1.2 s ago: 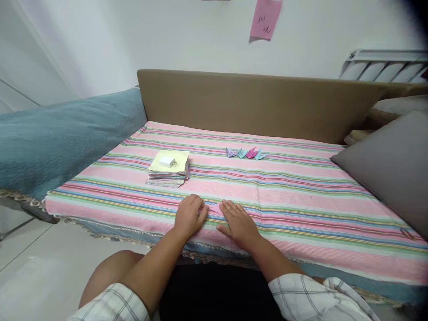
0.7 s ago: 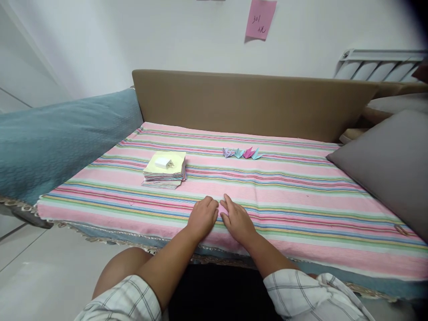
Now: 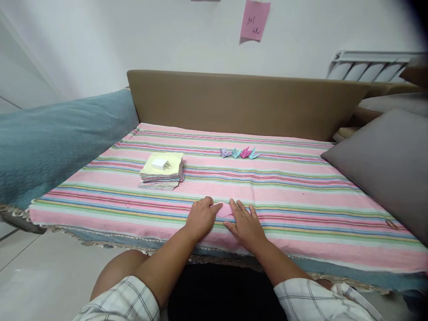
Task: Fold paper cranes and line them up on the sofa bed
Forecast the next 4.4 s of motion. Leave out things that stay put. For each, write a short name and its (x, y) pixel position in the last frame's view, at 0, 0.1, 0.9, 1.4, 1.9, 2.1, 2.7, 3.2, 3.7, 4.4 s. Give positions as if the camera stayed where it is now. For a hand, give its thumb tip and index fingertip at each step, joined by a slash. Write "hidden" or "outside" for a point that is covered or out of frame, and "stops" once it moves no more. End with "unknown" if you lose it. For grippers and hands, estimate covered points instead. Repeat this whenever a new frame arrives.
left hand: (215, 212)/(222, 205) (215, 211)/(222, 205) (216, 211)/(222, 205) (217, 210)/(222, 204) (216, 211)/(222, 204) (216, 212)/(220, 211) (208, 213)/(212, 214) (206, 208)/(210, 204) (216, 210)/(217, 206) (216, 210)/(218, 206)
right hand: (224, 222)/(228, 201) (227, 223)/(233, 202) (225, 231)/(223, 213) (240, 213)/(243, 208) (223, 227)/(220, 210) (222, 226)/(220, 211) (223, 225)/(220, 211) (223, 226)/(220, 211) (225, 210)/(220, 201) (225, 210)/(220, 206)

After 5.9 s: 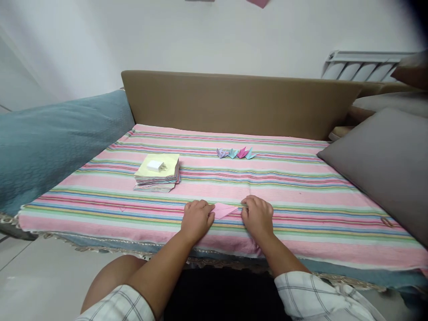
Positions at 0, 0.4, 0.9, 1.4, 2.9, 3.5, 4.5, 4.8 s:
left hand: (213, 213)/(215, 208) (213, 213)/(212, 210) (211, 213)/(213, 209) (200, 210)/(201, 213) (214, 225)/(220, 220) (215, 217)/(217, 215) (216, 213)/(214, 215) (216, 213)/(213, 216)
right hand: (246, 208)/(241, 204) (206, 235)/(207, 207) (219, 230)/(220, 208) unknown

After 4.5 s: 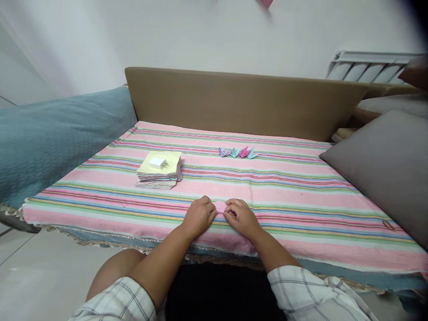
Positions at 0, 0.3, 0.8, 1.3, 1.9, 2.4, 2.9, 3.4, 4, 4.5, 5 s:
left hand: (217, 211)/(215, 213) (216, 211)/(213, 213) (215, 210)/(213, 213) (213, 209)/(217, 210) (216, 210)/(222, 210) (215, 210)/(221, 211) (216, 210)/(221, 210) (214, 211)/(221, 213) (207, 214)/(212, 215) (204, 217)/(213, 211) (210, 224)/(220, 214)
right hand: (226, 213)/(224, 215) (224, 212)/(225, 214) (225, 210)/(227, 215) (228, 211)/(226, 209) (231, 219)/(218, 212) (232, 215)/(223, 216) (238, 213)/(232, 216) (231, 221)/(219, 214) (231, 221)/(220, 217) (230, 220)/(220, 216) (234, 218)/(226, 216)

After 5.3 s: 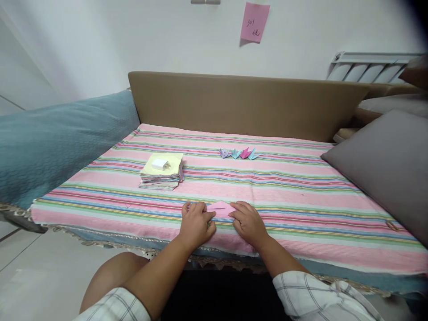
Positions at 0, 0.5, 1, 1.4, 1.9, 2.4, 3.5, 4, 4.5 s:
left hand: (211, 222)/(216, 215) (224, 223)/(226, 213) (217, 221)/(213, 218) (226, 230)/(227, 213) (220, 227)/(217, 216) (222, 222)/(219, 217) (225, 219)/(219, 211) (216, 221)/(222, 209) (210, 213)/(221, 209)
right hand: (237, 218)/(229, 216) (237, 219)/(228, 216) (236, 218)/(228, 217) (237, 218)/(228, 217) (236, 218)/(228, 217) (230, 215)/(225, 211) (231, 220)/(225, 220) (231, 218)/(224, 215) (228, 219)/(225, 215)

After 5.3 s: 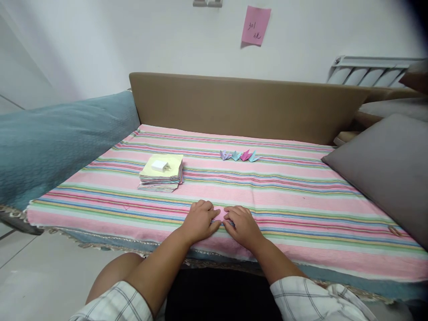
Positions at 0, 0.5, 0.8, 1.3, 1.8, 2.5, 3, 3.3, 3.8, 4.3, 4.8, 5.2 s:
left hand: (219, 222)/(222, 213) (219, 219)/(222, 211) (218, 221)/(219, 214) (218, 217)/(213, 218) (217, 215)/(211, 218) (216, 215)/(210, 217) (213, 215)/(210, 217) (209, 215)/(215, 210) (212, 213)/(219, 210) (218, 213)/(219, 211) stops
right hand: (225, 221)/(224, 221) (224, 220)/(225, 221) (224, 219)/(225, 221) (225, 217)/(225, 220) (224, 216)/(227, 221) (224, 215)/(225, 216) (225, 215)/(220, 211) (227, 215)/(219, 211) (228, 215)/(219, 211) (229, 221)/(221, 218) (227, 227)/(219, 220) (230, 224)/(225, 223)

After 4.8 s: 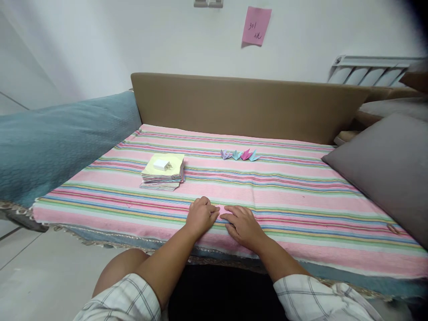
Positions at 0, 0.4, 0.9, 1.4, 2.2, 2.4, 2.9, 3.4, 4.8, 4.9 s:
left hand: (218, 212)/(219, 210) (218, 211)/(220, 210) (218, 211)/(220, 209) (210, 212)/(220, 205) (208, 216)/(212, 217) (205, 215)/(209, 217) (220, 215)/(224, 206) (214, 213)/(217, 209) (217, 218)/(215, 212) (218, 215)/(215, 213)

